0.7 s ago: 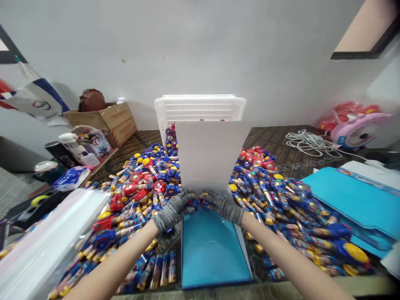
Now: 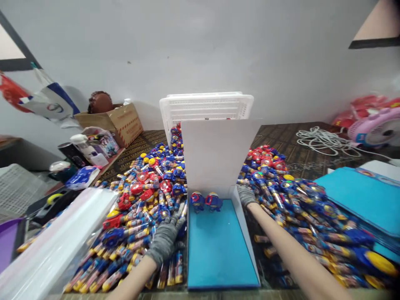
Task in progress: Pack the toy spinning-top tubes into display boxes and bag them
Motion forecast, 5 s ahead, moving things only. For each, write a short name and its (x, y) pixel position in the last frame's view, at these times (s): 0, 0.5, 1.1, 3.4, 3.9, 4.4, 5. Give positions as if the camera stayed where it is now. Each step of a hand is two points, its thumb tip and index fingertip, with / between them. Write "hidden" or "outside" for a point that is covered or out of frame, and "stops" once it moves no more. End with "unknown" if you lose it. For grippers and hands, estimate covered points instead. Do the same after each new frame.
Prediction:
blue spinning-top tube: hidden (284, 186) (231, 210) (229, 199) stops
blue spinning-top tube: (164, 216) (159, 207) (212, 226) (214, 215) stops
blue spinning-top tube: hidden hidden hidden (285, 237) (238, 286) (227, 259) (224, 267)
left hand: (177, 244)/(183, 219) (160, 203)/(155, 198) (218, 238)/(220, 225) (235, 267)/(225, 246) (151, 234)/(156, 229) (112, 222)/(111, 214) (120, 220)/(119, 216)
right hand: (235, 190)/(235, 188) (275, 186)/(277, 177) (234, 215)/(224, 206) (292, 248)/(280, 229) outside/(229, 297) (204, 275)/(191, 241) (161, 194)/(160, 186)

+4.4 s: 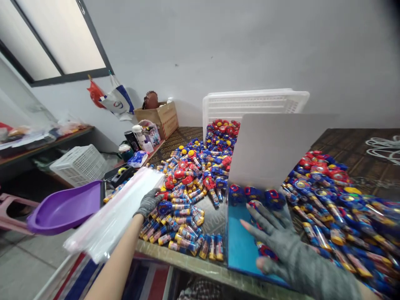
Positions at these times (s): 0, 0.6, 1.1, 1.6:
red spinning-top tube: hidden (199, 179) (319, 192) (287, 217)
red spinning-top tube: (160, 196) (160, 192) (173, 194) (191, 196)
right hand: (250, 254)/(239, 222) (201, 180)/(199, 173) (308, 197)/(301, 175) (289, 225)/(273, 211)

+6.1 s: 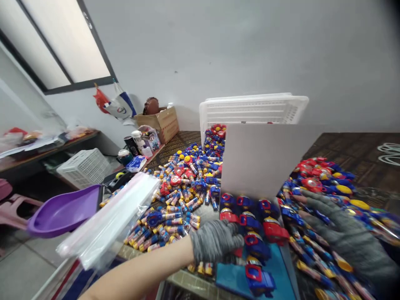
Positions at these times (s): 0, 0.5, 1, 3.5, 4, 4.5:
red spinning-top tube: (236, 248) (230, 255) (217, 229) hidden (228, 243) (228, 243)
red spinning-top tube: hidden hidden (161, 188) (150, 185) (192, 249) outside
red spinning-top tube: hidden hidden hidden (177, 171) (257, 173) outside
left hand: (245, 266)/(237, 244) (238, 271)/(232, 249) (222, 230)/(222, 222) (154, 185)/(151, 184) (190, 244)/(189, 234) outside/(237, 294)
right hand: (305, 214)/(298, 196) (189, 185)/(189, 177) unknown

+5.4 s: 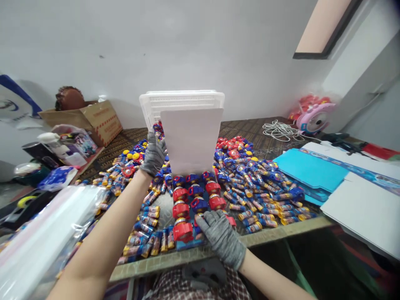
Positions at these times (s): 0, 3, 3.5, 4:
blue display box with lid: (194, 175) (198, 191) (196, 189) (193, 187)
clear plastic bag: hidden hidden (15, 258) (35, 247)
right hand: (195, 232)/(195, 217) (204, 169)/(205, 169) unknown

